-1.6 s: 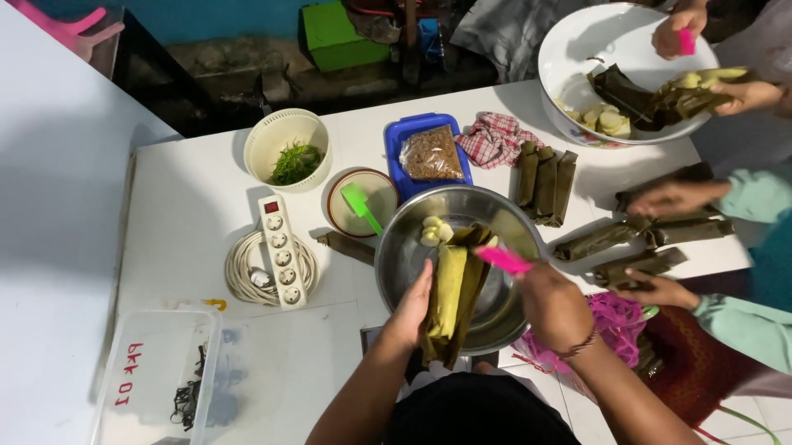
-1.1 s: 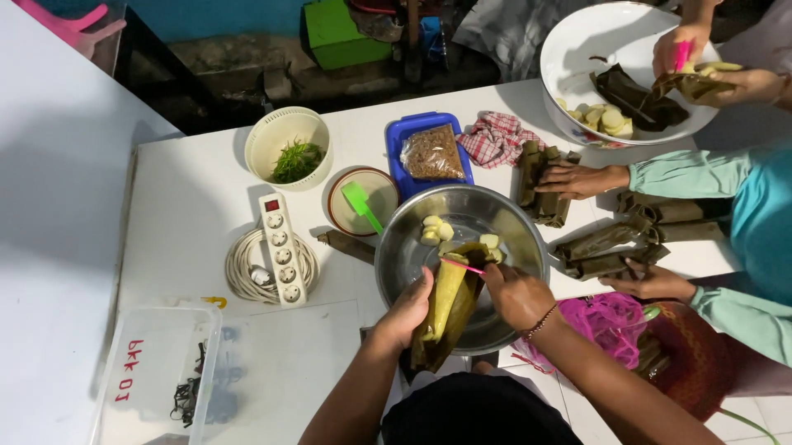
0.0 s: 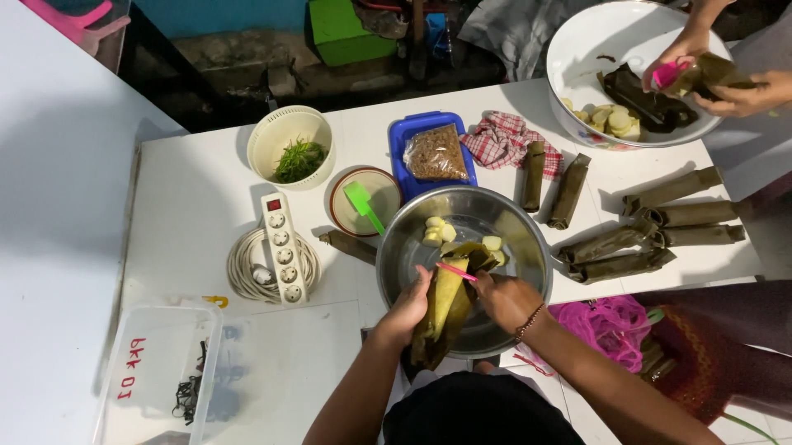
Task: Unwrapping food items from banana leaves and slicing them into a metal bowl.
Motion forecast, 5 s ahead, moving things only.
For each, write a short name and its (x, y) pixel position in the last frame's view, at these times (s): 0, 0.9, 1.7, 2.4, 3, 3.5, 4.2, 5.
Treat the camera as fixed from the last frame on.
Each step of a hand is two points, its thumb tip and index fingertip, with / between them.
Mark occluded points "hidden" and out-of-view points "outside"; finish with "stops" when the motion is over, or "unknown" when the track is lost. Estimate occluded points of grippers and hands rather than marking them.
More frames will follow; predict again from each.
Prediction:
pink plastic spatula: (458, 272) (453, 272) (465, 260) (455, 274) (462, 265) (454, 282) (461, 272) (451, 287)
left hand: (426, 248)/(451, 261) (413, 246)/(443, 260) (399, 268)/(448, 274) (418, 280)/(448, 280) (407, 278)/(443, 277) (427, 280)/(457, 278) (419, 288)/(438, 277) (429, 282)/(455, 282)
right hand: (483, 296)/(484, 287) (478, 295)/(474, 280) (472, 279)/(476, 292) (474, 305)/(474, 287) (471, 290)/(477, 284) (469, 310)/(470, 293) (470, 297)/(478, 293) (465, 311)/(470, 298)

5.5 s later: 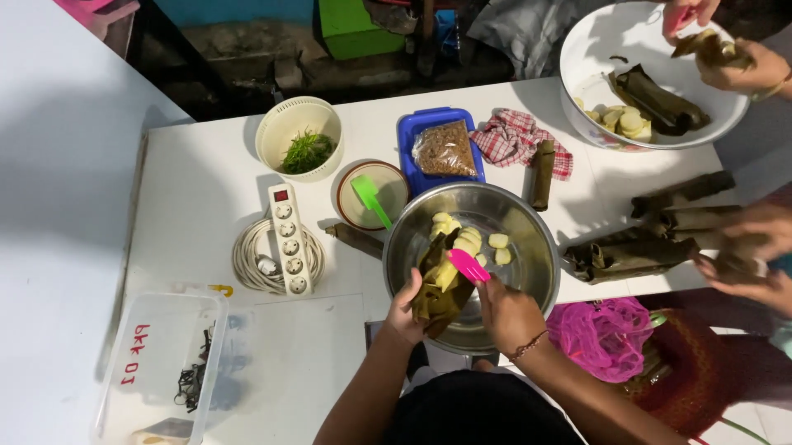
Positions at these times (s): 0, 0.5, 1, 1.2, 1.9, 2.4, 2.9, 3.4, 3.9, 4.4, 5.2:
pink plastic spatula: (469, 266) (464, 273) (458, 272) (463, 261) (455, 279) (453, 272) (456, 274) (455, 280) (453, 268) (469, 269) (463, 279)
opened banana leaf wrapper: (442, 294) (444, 298) (461, 265) (448, 283) (451, 288) (447, 291) (437, 287) (442, 281) stops
left hand: (414, 263)/(457, 259) (432, 266)/(451, 258) (437, 268)/(454, 265) (448, 260)/(453, 256) (425, 265)/(458, 255) (428, 258)/(452, 257) (414, 254)/(447, 249) (423, 253)/(449, 251) (420, 254)/(446, 254) (444, 242)/(450, 247) (452, 270)/(439, 268)
right hand: (475, 289)/(485, 286) (476, 301)/(485, 287) (470, 300)/(475, 289) (467, 279)/(472, 297) (479, 305)/(479, 285) (463, 294)/(469, 295) (469, 302)/(477, 285) (471, 309)/(473, 288) (458, 295)/(461, 298) (472, 288)/(472, 309) (473, 314)/(480, 305)

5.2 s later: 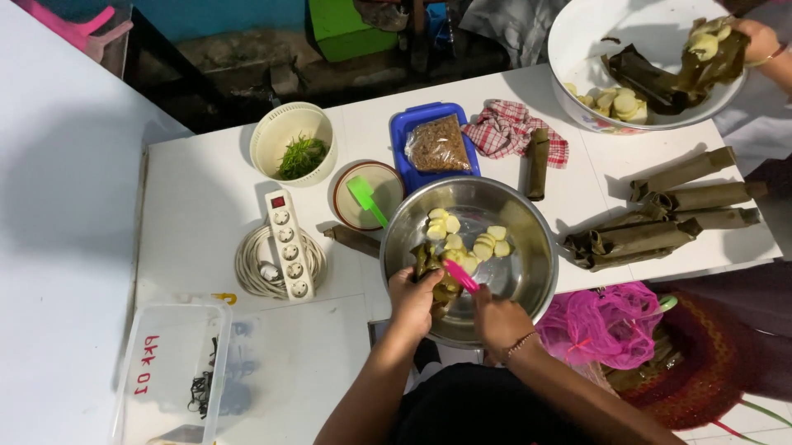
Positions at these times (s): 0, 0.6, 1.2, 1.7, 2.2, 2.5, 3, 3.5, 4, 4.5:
pink plastic spatula: (462, 276) (526, 239) (584, 279) (545, 328) (679, 327) (661, 320) (617, 225) (643, 226) (584, 237) (546, 208)
opened banana leaf wrapper: (436, 277) (431, 262) (523, 284) (521, 301) (640, 327) (615, 318) hidden hidden hidden hidden
banana-leaf-wrapped rice cake roll: (645, 239) (645, 239) (645, 239) (645, 239) (645, 239) (645, 239) (643, 234) (603, 245) (492, 300) (470, 252)
left hand: (450, 267)/(437, 266) (429, 261)/(422, 244) (494, 279)/(495, 280) (468, 253)/(514, 272) (405, 262)/(443, 259) (365, 276)/(387, 274) (370, 281)/(394, 271) (556, 282)/(535, 243) (493, 247)/(487, 229) (480, 235)/(479, 235)
right hand: (473, 310)/(480, 300) (514, 266)/(509, 273) (539, 284)/(560, 296) (537, 324)/(548, 321) (650, 334)/(653, 341) (631, 328)/(642, 336) (642, 237)/(640, 235) (606, 268)/(638, 245) (513, 264)/(539, 246) (496, 226)/(519, 251)

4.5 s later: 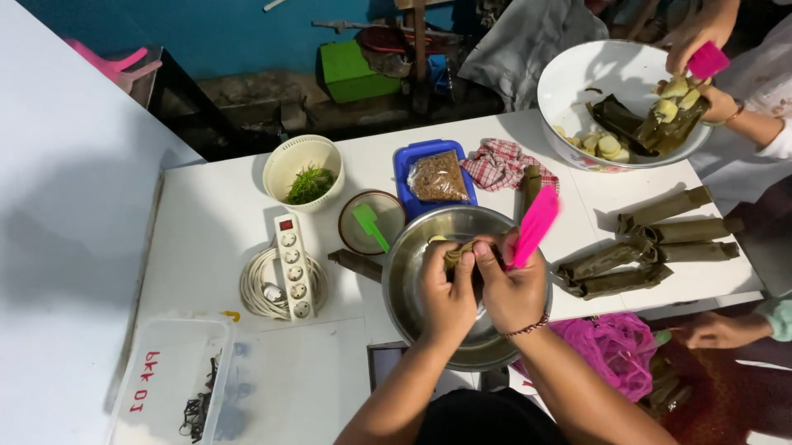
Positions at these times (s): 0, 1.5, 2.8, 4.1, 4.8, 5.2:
pink plastic spatula: (535, 227) (570, 198) (523, 215) (653, 302) (656, 342) (666, 302)
banana-leaf-wrapped rice cake roll: (467, 266) (460, 247) (455, 282) (366, 246) (412, 278) (450, 298)
torn banana leaf strip: hidden hidden hidden (582, 316) (617, 348) hidden
left hand: (475, 248)/(474, 249) (448, 276)/(434, 227) (452, 268)/(448, 251) (312, 251)/(357, 232) (366, 260)/(401, 260) (412, 263)/(449, 265)
right hand: (490, 244)/(511, 266) (474, 214)/(518, 239) (467, 269)/(482, 241) (640, 308)/(628, 305) (626, 347)/(620, 357) (619, 312)/(620, 296)

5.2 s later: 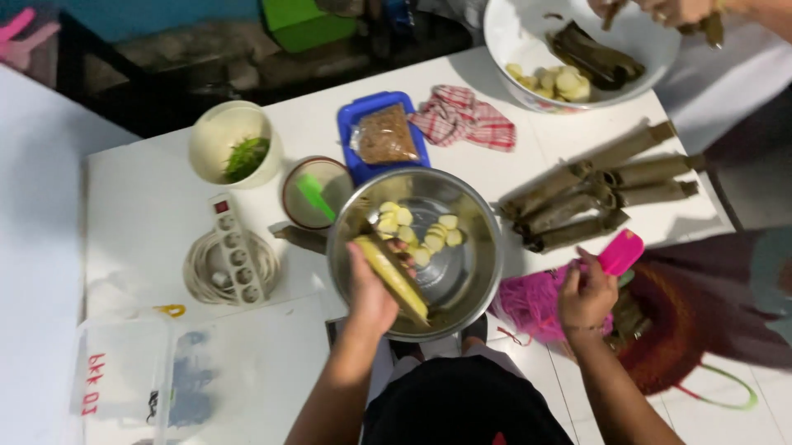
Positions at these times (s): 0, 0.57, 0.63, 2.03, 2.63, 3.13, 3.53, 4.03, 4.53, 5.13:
pink plastic spatula: (620, 255) (421, 203) (418, 202) (425, 279) (403, 279) (411, 272) (406, 263) (398, 232) (419, 230) (450, 269)
banana-leaf-wrapped rice cake roll: (391, 277) (402, 276) (401, 275) (371, 258) (359, 257) (370, 265) (384, 267) (373, 280) (374, 267) (390, 270)
left hand: (346, 244)/(389, 241) (388, 243)/(386, 226) (388, 238)/(386, 222) (329, 245)/(344, 219) (321, 259)/(345, 219) (333, 263)/(354, 228) (346, 257)/(377, 237) (356, 256)/(386, 234) (309, 245)/(376, 223) (346, 254)/(392, 239)
right hand: (574, 268)/(575, 252) (402, 246)/(396, 241) (408, 246)/(401, 237) (433, 301)/(440, 268) (429, 304)/(428, 299) (430, 302)/(437, 292) (415, 289)/(427, 265) (401, 262)/(415, 242) (413, 265)/(432, 243) (427, 280)/(432, 291)

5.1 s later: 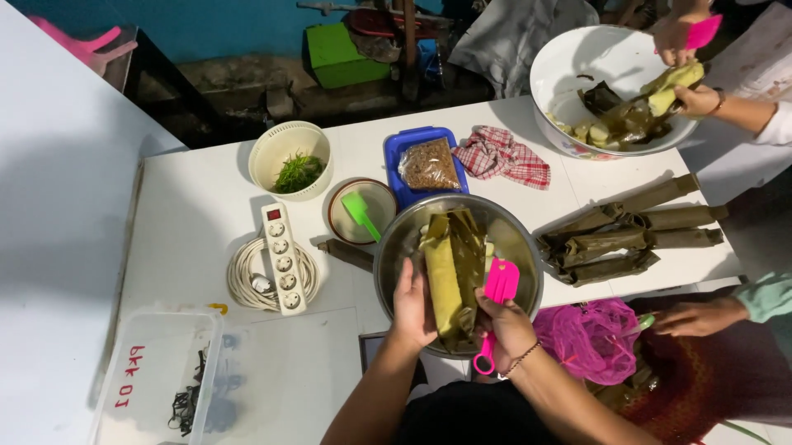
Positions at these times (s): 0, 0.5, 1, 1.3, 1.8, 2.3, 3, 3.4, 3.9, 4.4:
pink plastic spatula: (500, 284) (487, 268) (495, 272) (473, 282) (464, 282) (458, 280) (459, 281) (461, 270) (453, 276) (460, 268)
banana-leaf-wrapped rice cake roll: (445, 279) (440, 298) (439, 307) (435, 308) (438, 307) (439, 310) (440, 307) (443, 305) (432, 301) (440, 301)
left hand: (409, 259)/(453, 249) (407, 273)/(445, 275) (389, 275)/(446, 278) (387, 277)/(446, 278) (388, 280)/(445, 276) (390, 284)/(445, 281) (394, 280)/(446, 277) (388, 274)/(448, 268) stops
right hand: (476, 293)/(481, 304) (500, 282)/(498, 285) (496, 302)/(503, 306) (493, 310)/(499, 301) (491, 314)/(490, 306) (478, 310)/(479, 304) (480, 308)/(483, 302) (467, 295)/(475, 303) (475, 303)/(477, 296) (473, 287)/(475, 299)

